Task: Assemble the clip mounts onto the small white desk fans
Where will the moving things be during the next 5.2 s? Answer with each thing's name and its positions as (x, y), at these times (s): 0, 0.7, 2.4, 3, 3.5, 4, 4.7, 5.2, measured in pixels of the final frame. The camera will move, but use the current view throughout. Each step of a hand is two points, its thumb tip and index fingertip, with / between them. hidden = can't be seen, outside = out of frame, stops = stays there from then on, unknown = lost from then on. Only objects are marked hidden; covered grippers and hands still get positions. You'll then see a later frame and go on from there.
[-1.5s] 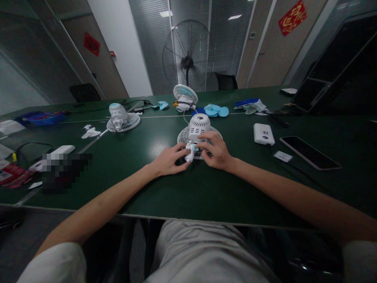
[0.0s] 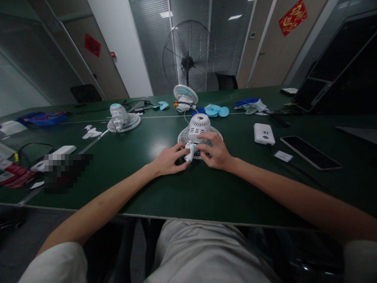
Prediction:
small white desk fan with uncapped motor housing: (199, 135) (192, 129) (162, 111) stops
small white desk fan with blue motor cap: (122, 119) (122, 119) (123, 118) (124, 119) (124, 119) (124, 120) (164, 135) (203, 134)
white plastic clip mount arm: hidden hidden hidden hidden hidden hidden (160, 163) (184, 174)
small white tightening knob: hidden hidden hidden hidden hidden (148, 133) (148, 133) (165, 150)
left hand: (189, 164)/(190, 156) (184, 149)/(182, 142) (123, 129)/(119, 121) (124, 127)/(122, 123) (130, 124)/(125, 121) (124, 128)/(118, 122) (161, 150)/(158, 143) (195, 149)/(195, 143)
right hand: (202, 151)/(196, 148) (201, 149)/(197, 149) (200, 151)/(198, 151) (200, 151)/(198, 151) (200, 151)/(198, 152) (199, 151)/(197, 152) (194, 156)/(188, 146) (195, 173)/(192, 166)

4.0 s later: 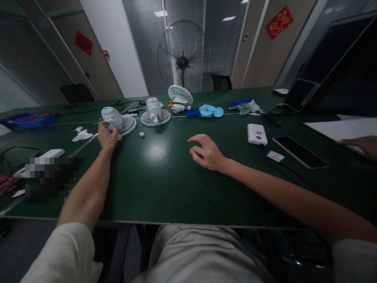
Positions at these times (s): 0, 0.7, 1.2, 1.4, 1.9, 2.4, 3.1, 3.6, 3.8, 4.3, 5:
small white desk fan with blue motor cap: (117, 122) (157, 137) (196, 136) stops
white plastic clip mount arm: hidden (153, 166) (178, 177) (178, 177) (180, 169) (182, 160) (183, 158) (184, 155) (184, 155) (184, 154) (181, 150)
small white tightening knob: (142, 134) (142, 134) (160, 152) (168, 160) (187, 179) (203, 141) (197, 146) (194, 146) (194, 146) (196, 145) (193, 147)
left hand: (117, 130)/(110, 124) (155, 152)/(151, 145) (189, 151)/(189, 145) (183, 149)/(185, 140) (183, 176)/(184, 170) (187, 167)/(180, 162) (189, 161)/(180, 158) (187, 161)/(183, 156) (187, 160)/(185, 155) (186, 159)/(184, 153) (182, 154)/(182, 150)
right hand: (193, 153)/(191, 154) (188, 159)/(182, 149) (189, 176)/(186, 169) (186, 185)/(178, 173) (184, 185)/(182, 178) (205, 141)/(199, 141) (200, 144)/(194, 144) (196, 148)/(193, 145) (196, 147)/(194, 146) (198, 145)/(199, 145) (193, 152)/(196, 151)

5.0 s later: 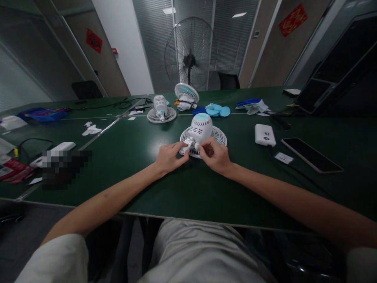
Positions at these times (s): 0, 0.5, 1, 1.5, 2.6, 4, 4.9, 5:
right hand: (199, 150)/(202, 149) (196, 153)/(198, 153) (197, 150)/(196, 146) (196, 151)/(194, 146) (195, 151)/(194, 147) (197, 152)/(196, 146) (198, 152)/(193, 149) (197, 153)/(193, 150)

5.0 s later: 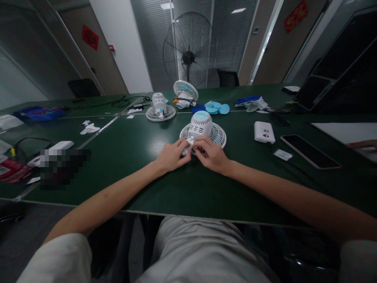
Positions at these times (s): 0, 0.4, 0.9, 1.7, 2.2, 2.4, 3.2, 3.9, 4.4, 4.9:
right hand: (197, 150)/(193, 147) (201, 144)/(197, 140) (198, 146)/(194, 140) (198, 148)/(194, 140) (200, 147)/(193, 140) (199, 149)/(192, 140) (202, 146)/(196, 146) stops

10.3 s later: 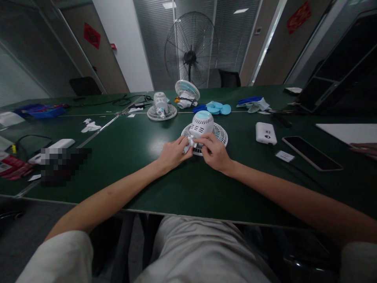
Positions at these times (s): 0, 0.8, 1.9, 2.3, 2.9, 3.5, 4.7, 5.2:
right hand: (204, 146)/(194, 141) (204, 147)/(193, 138) (207, 144)/(197, 137) (208, 149)/(195, 141) (207, 152)/(193, 140) (206, 149)/(194, 142) (202, 156)/(194, 139) (202, 157)/(193, 141)

